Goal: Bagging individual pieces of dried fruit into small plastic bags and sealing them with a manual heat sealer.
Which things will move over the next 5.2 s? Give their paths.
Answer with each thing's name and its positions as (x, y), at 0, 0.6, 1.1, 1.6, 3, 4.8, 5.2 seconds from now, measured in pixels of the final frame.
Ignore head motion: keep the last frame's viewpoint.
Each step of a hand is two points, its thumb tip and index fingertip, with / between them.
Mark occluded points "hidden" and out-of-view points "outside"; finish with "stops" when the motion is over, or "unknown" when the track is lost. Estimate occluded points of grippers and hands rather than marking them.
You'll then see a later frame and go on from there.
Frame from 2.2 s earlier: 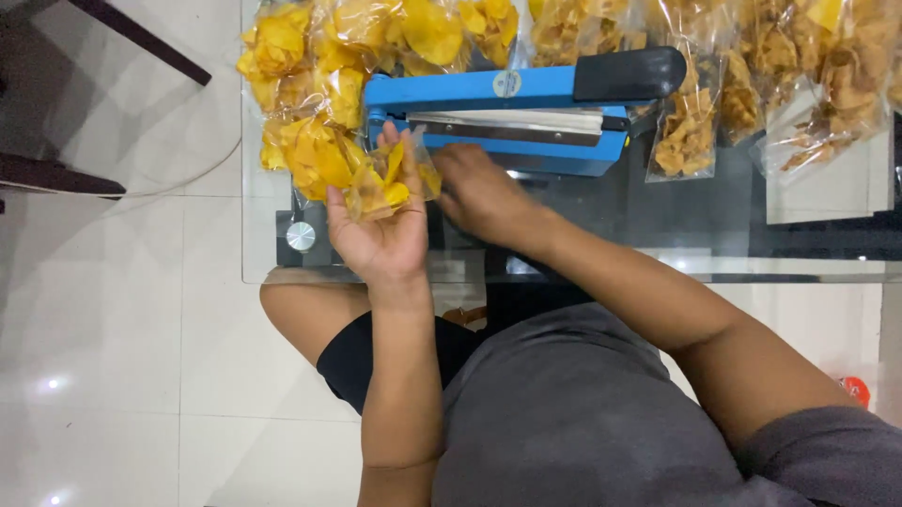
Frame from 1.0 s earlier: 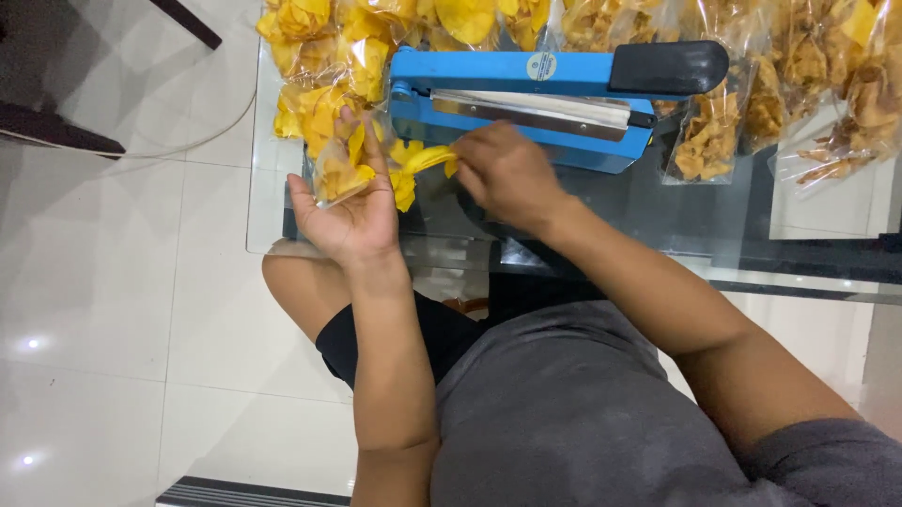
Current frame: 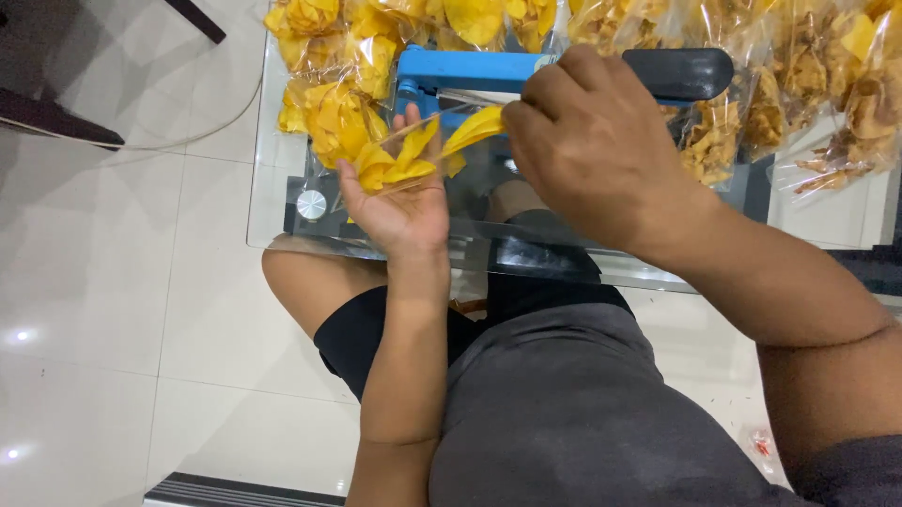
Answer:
clear plastic bag of yellow fruit slices: (402, 152) (434, 147) (502, 104) (495, 167) (228, 178) (456, 146) (454, 126)
large yellow dried fruit slice: (472, 130) (446, 143) hidden hidden hidden hidden hidden
left hand: (341, 162)/(370, 121) (383, 146)/(424, 119) (402, 144)/(477, 121) (450, 170)/(485, 154) (220, 198)/(256, 171) (401, 166)/(440, 128) (431, 181)/(420, 147)
right hand: (505, 122)/(523, 126) (462, 157)/(470, 112) (529, 116)/(537, 103) (523, 178)/(525, 159) (406, 186)/(412, 184) (528, 121)/(509, 102) (565, 51)/(576, 61)

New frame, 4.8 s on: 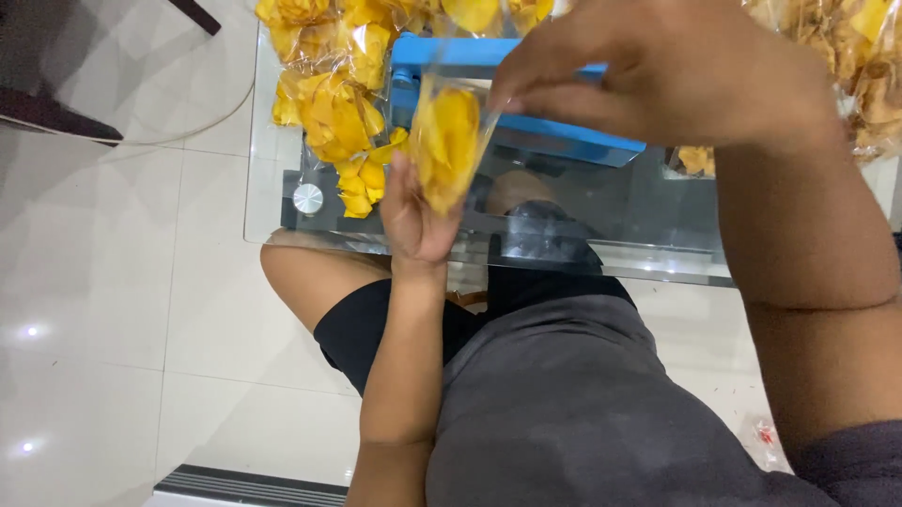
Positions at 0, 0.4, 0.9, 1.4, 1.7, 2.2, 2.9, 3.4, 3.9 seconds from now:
clear plastic bag of yellow fruit slices: (448, 134) (448, 113) (213, 120) (357, 114) (378, 121) (422, 138) (437, 105) (501, 131) (871, 80)
yellow dried fruit piece: hidden hidden (440, 143) (447, 140) (452, 139) (445, 79) (424, 101) hidden hidden
left hand: (395, 155)/(434, 116) (426, 170)/(414, 136) (227, 176)/(226, 140) (337, 167)/(326, 143) (355, 165)/(346, 145) (389, 178)/(380, 167) (412, 161)/(404, 134) (411, 156)/(399, 100) (475, 180)/(522, 195)
right hand: (520, 106)/(501, 87) (559, 32)/(570, 43) (463, 165)/(446, 151) (462, 163)/(446, 157) (457, 142)/(451, 134) (449, 57)/(435, 36) (482, 83)/(483, 79) (545, 98)/(541, 92) outside

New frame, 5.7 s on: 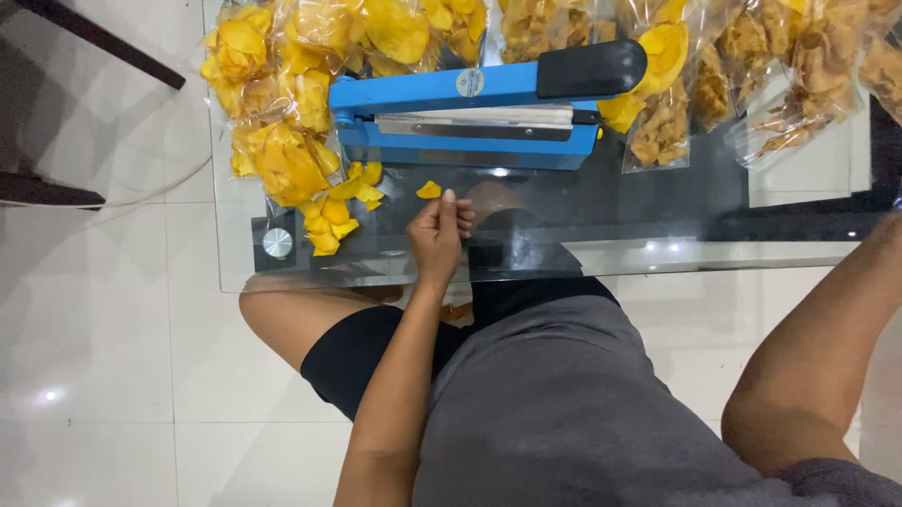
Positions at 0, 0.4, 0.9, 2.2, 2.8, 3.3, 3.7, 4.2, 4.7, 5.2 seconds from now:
small clear plastic bag: hidden (731, 137) (523, 189) (488, 195) (506, 223) (526, 283) (526, 291) (452, 280) (415, 213) (424, 209)
left hand: (445, 193)/(469, 204) (475, 191)/(497, 184) (456, 167)/(459, 152) (418, 174)/(366, 154) (495, 194)/(497, 170) (497, 202)/(499, 191) (486, 194)/(489, 188) (473, 187)/(486, 197) (494, 181)/(509, 173) (362, 188)/(390, 163)

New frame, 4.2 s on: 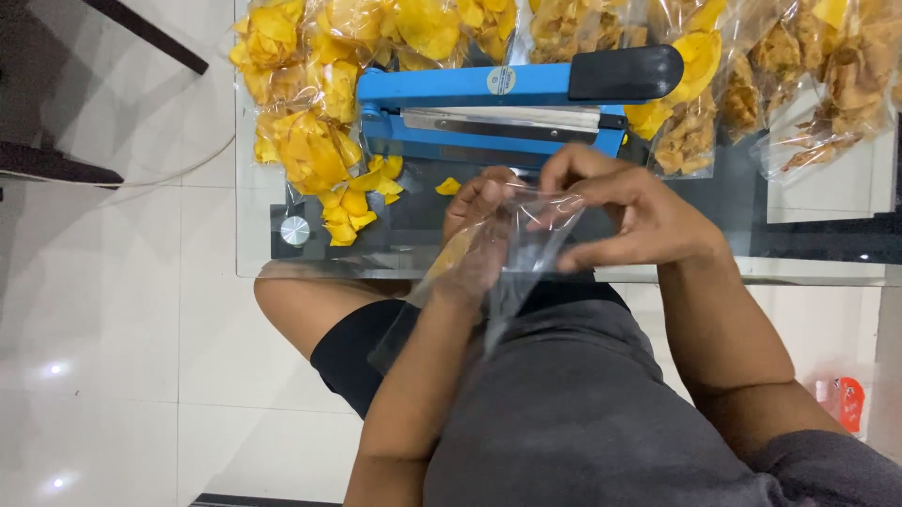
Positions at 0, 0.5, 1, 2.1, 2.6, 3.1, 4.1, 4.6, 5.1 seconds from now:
small clear plastic bag: (472, 282) (439, 213) (448, 209) (280, 220) (284, 217) (275, 231) (367, 184) (392, 168) (395, 166)
bunch of yellow dried fruit pieces: (345, 213) (345, 213) (345, 213) (334, 208) (343, 207) (345, 168) (422, 172) (412, 153) (401, 153)
left hand: (498, 190)/(511, 201) (520, 186)/(536, 178) (388, 185)/(415, 161) (208, 219)/(241, 193) (219, 219)/(251, 195) (228, 229)/(257, 207) (310, 189)/(340, 162) (350, 180)/(375, 159) (359, 183)/(385, 155)
right hand: (564, 271)/(545, 224) (540, 213)/(532, 165) (491, 259)/(484, 249) (338, 241)/(336, 228) (356, 228)/(348, 226) (390, 194)/(356, 176) (437, 177)/(406, 154) (405, 129)/(402, 121) (414, 117)/(401, 110)

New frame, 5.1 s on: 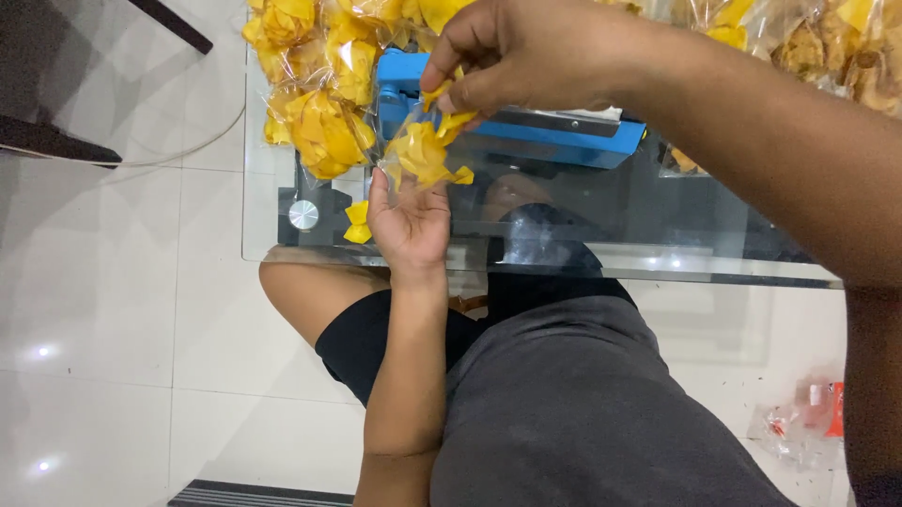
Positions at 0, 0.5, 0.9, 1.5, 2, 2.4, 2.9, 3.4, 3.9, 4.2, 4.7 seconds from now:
small clear plastic bag: (411, 155) (416, 153) (427, 159) (400, 118) (415, 127) (413, 141) (391, 171) (371, 181) (373, 183) (381, 181) (324, 191)
small yellow dried fruit chip: (462, 176) (462, 176) (462, 176) (462, 176) (462, 176) (462, 176) (460, 177) (459, 178) (448, 136) (387, 154) hidden
left hand: (375, 170)/(401, 143) (385, 171)/(409, 143) (390, 170)/(416, 141) (363, 168)/(406, 122) (381, 173)/(423, 138) (369, 184)/(402, 143) (444, 194)/(341, 141) (410, 191)/(331, 155) (409, 190)/(330, 158) (416, 186)/(335, 155) (386, 190)/(298, 168)
right hand: (445, 102)/(430, 94) (447, 125)/(426, 96) (425, 135)/(422, 117) (422, 117)/(435, 117) (442, 111)/(440, 109) (442, 121)/(437, 104) (436, 192)/(417, 177) (463, 181)/(460, 158) (457, 140)/(462, 132) (409, 141)/(403, 120) (418, 183)/(389, 167)

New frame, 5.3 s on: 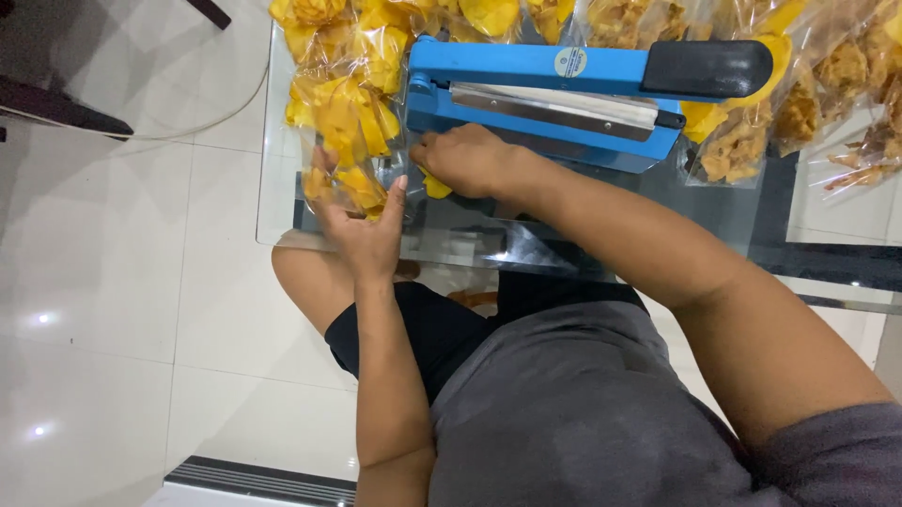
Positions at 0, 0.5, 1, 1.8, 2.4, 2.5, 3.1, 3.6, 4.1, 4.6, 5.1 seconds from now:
small clear plastic bag: (342, 176) (353, 172) (386, 165) (422, 161) (387, 159) (358, 182) (359, 170) (400, 169) (331, 183) (365, 168) (375, 160)
few yellow dried fruit slices: (435, 180) (440, 182) (449, 79) (430, 102) hidden hidden hidden hidden hidden hidden hidden
curved yellow dried fruit piece: hidden hidden (462, 157) (462, 157) (462, 157) (455, 158) (456, 152) (469, 118) hidden hidden hidden
left hand: (398, 177)/(314, 150) (402, 177)/(321, 153) (407, 175)/(331, 149) (457, 172)/(376, 136) (424, 165)/(339, 139) (408, 163)/(320, 144) (411, 161)/(327, 144) (421, 162)/(334, 146) (389, 166)/(317, 150) (416, 174)/(337, 137) (409, 167)/(323, 141)
right hand: (444, 173)/(421, 158) (446, 174)/(434, 169) (470, 75)/(462, 53) (445, 88)/(454, 89) (452, 130)/(442, 128) (453, 171)/(456, 150) (458, 180)/(460, 176) (501, 87)/(502, 99) (440, 111)/(432, 113) (439, 180)/(439, 170) (387, 131)/(385, 118)

